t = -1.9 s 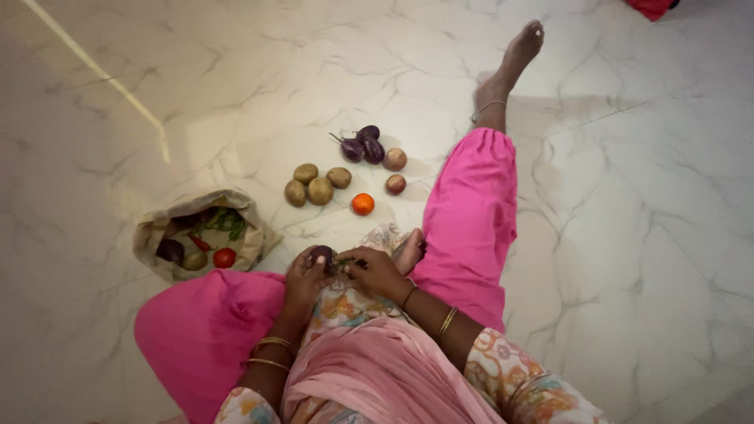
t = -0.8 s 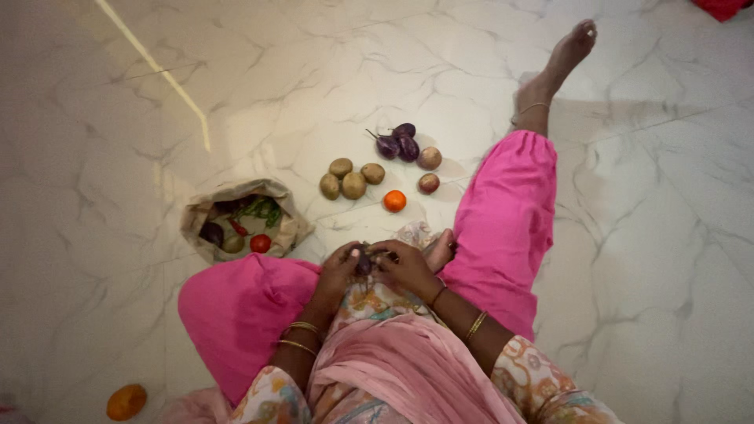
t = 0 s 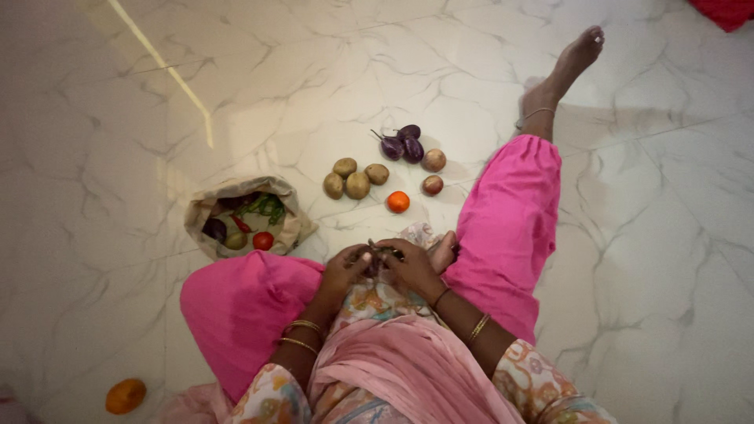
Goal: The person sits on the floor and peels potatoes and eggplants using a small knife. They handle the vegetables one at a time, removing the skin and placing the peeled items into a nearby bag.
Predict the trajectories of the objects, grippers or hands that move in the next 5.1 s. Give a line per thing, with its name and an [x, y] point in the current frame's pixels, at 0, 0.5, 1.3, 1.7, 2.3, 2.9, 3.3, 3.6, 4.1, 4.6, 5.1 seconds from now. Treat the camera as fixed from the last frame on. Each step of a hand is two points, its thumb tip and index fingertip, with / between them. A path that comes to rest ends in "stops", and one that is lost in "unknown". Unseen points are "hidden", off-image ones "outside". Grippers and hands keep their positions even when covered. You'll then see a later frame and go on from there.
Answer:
small purple eggplant: [370, 263] [347, 249] [353, 249] [361, 254] [369, 260] [357, 254] [355, 252] [353, 248] [356, 250] [354, 249] [367, 261]
small green patterned cloth: [382, 251] [364, 263] [370, 263] [378, 252] [382, 251] [373, 257] [372, 257] [369, 265] [375, 254] [373, 267] [380, 255]
left hand: [367, 256]/[370, 249] [348, 251]/[345, 240] [356, 253]/[352, 239] [364, 258]/[360, 238] [371, 262]/[371, 248] [359, 251]/[361, 242] [354, 249]/[354, 240] [353, 247]/[352, 239] [357, 251]/[356, 241] [355, 249]/[351, 240] [367, 263]/[368, 249]
right hand: [384, 256]/[379, 245] [372, 268]/[363, 257] [377, 266]/[370, 255] [382, 258]/[376, 249] [386, 255]/[382, 244] [380, 260]/[374, 249] [380, 262]/[372, 253] [376, 270]/[369, 260] [381, 259]/[376, 250] [377, 269]/[370, 262] [384, 255]/[378, 246]

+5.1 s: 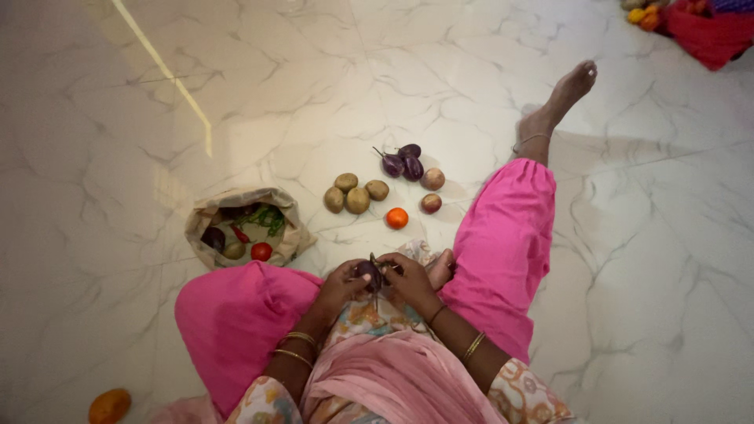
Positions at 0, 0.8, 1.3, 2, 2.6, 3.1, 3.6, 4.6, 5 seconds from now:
small purple eggplant: [368, 276] [365, 275] [357, 265] [360, 276] [372, 279] [365, 267] [358, 263] [344, 223] [391, 161]
left hand: [368, 277]/[369, 264] [363, 266]/[367, 259] [353, 262]/[358, 256] [359, 268]/[363, 263] [369, 270]/[372, 261] [362, 263]/[365, 254] [353, 263]/[354, 252] [341, 215]/[325, 200] [409, 167]/[380, 130]

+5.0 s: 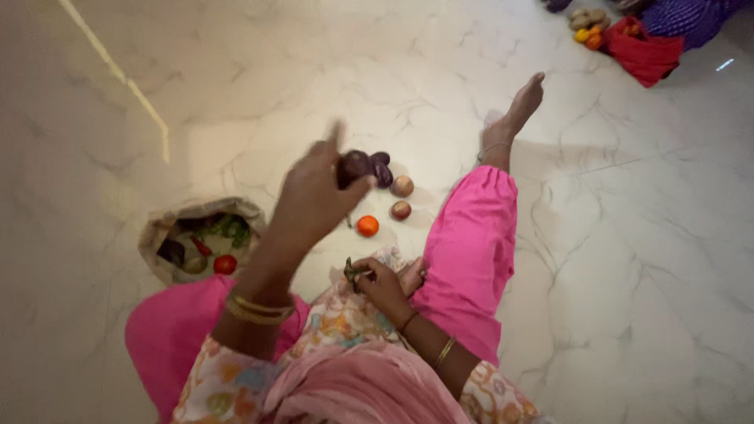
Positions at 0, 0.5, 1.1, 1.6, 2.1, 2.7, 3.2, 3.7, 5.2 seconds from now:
small purple eggplant: [353, 170] [300, 256] [341, 289] hidden hidden [323, 288] [333, 284] [332, 282] [317, 270]
small green patterned cloth: [352, 273] [328, 273] [374, 203] [305, 269] [310, 241] [322, 270] [340, 271] [341, 272] [330, 278]
left hand: [371, 176]/[341, 139] [313, 255]/[303, 239] [345, 282]/[348, 282] [323, 274]/[330, 272] [332, 277]/[328, 271] [324, 271]/[321, 270] [331, 277]/[332, 266] [325, 274]/[330, 266] [317, 270]/[314, 262]
right hand: [357, 279]/[353, 269] [336, 278]/[331, 267] [388, 223]/[393, 202] [323, 280]/[311, 266] [327, 259]/[319, 230] [334, 280]/[327, 260] [344, 285]/[340, 264] [347, 275]/[341, 262] [338, 282]/[332, 268]

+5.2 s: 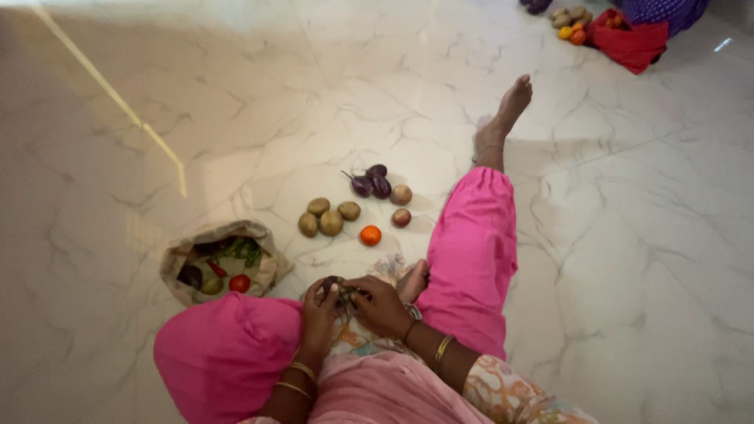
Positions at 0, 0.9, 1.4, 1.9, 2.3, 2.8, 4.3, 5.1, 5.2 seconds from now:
small purple eggplant: [335, 290] [346, 301] [344, 297] [333, 294] [348, 299] [339, 297] [335, 297] [342, 292] [343, 293]
small green patterned cloth: [348, 296] [355, 290] [356, 290] [347, 301] [357, 291] [351, 296] [351, 298] [362, 254] [354, 254]
left hand: [335, 289]/[331, 282] [345, 294]/[345, 287] [347, 294]/[346, 286] [331, 289]/[334, 284] [345, 294]/[346, 286] [338, 290]/[345, 286] [337, 294]/[333, 287] stops
right hand: [356, 299]/[349, 286] [362, 294]/[354, 283] [360, 293]/[355, 283] [355, 305]/[345, 292] [361, 293]/[354, 282] [358, 296]/[350, 285] [361, 297]/[352, 289] [356, 267]/[359, 249] [346, 264]/[351, 243]

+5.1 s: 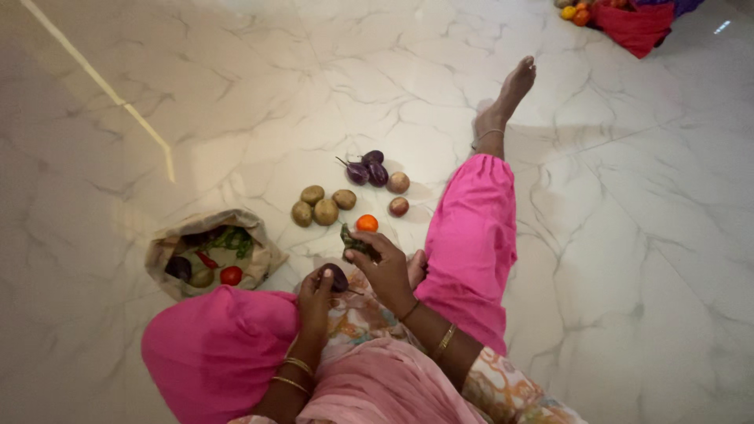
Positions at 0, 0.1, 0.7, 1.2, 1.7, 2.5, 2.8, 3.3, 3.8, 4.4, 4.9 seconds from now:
small purple eggplant: [333, 278] [334, 279] [326, 279] [334, 277] [347, 286] [337, 282] [342, 285] [339, 280] [340, 284] [328, 282] [334, 280]
small green patterned cloth: [355, 241] [346, 241] [317, 259] [356, 276] [366, 271] [361, 273] [366, 274] [364, 271] [368, 262] [341, 282] [351, 276]
left hand: [327, 272]/[330, 270] [327, 273]/[330, 271] [331, 274]/[335, 272] [330, 273]/[334, 269] [341, 279]/[349, 274] [331, 277]/[335, 270] [338, 280]/[341, 274] [332, 274]/[336, 267] [332, 276]/[338, 270] [326, 277]/[332, 271] [333, 275]/[333, 271]
right hand: [348, 255]/[351, 236] [337, 252]/[343, 230] [328, 256]/[318, 242] [354, 282]/[355, 266] [366, 271]/[364, 260] [359, 273]/[361, 266] [359, 280]/[363, 272] [358, 268]/[351, 262] [372, 263]/[365, 251] [355, 297]/[339, 284] [345, 290]/[352, 283]

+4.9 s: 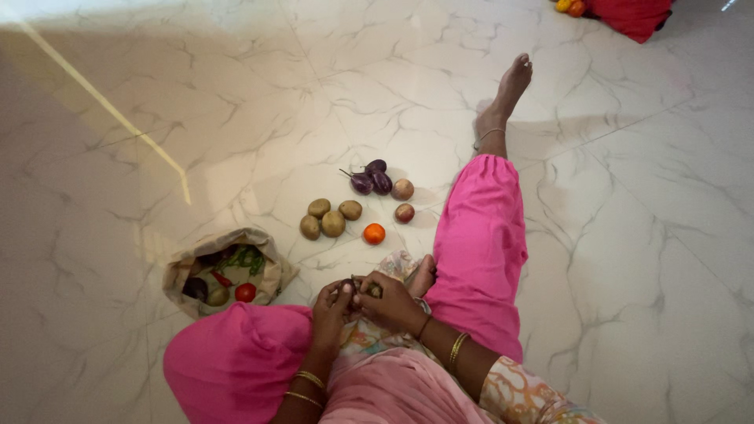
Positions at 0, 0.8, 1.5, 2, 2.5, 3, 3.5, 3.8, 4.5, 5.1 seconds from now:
small purple eggplant: [348, 291] [360, 296] [342, 291] [350, 290] [354, 295] [332, 289] [332, 292] [344, 292] [332, 287] [336, 286]
small green patterned cloth: [364, 286] [428, 187] [354, 286] [353, 278] [354, 280] [344, 292] [350, 295] [356, 291] [348, 293] [357, 288]
left hand: [346, 286]/[347, 282] [355, 291]/[358, 286] [337, 283]/[342, 276] [346, 285]/[342, 278] [347, 285]/[355, 283] [327, 286]/[330, 277] [330, 286]/[328, 277] [337, 282]/[345, 277] [329, 283]/[336, 281] [331, 283]/[335, 276]
right hand: [358, 300]/[366, 293] [412, 200]/[419, 179] [355, 289]/[350, 268] [358, 287]/[346, 276] [362, 290]/[350, 278] [353, 303]/[342, 288] [360, 299]/[346, 287] [360, 293]/[351, 279] [355, 300]/[345, 288] [356, 297]/[347, 281]

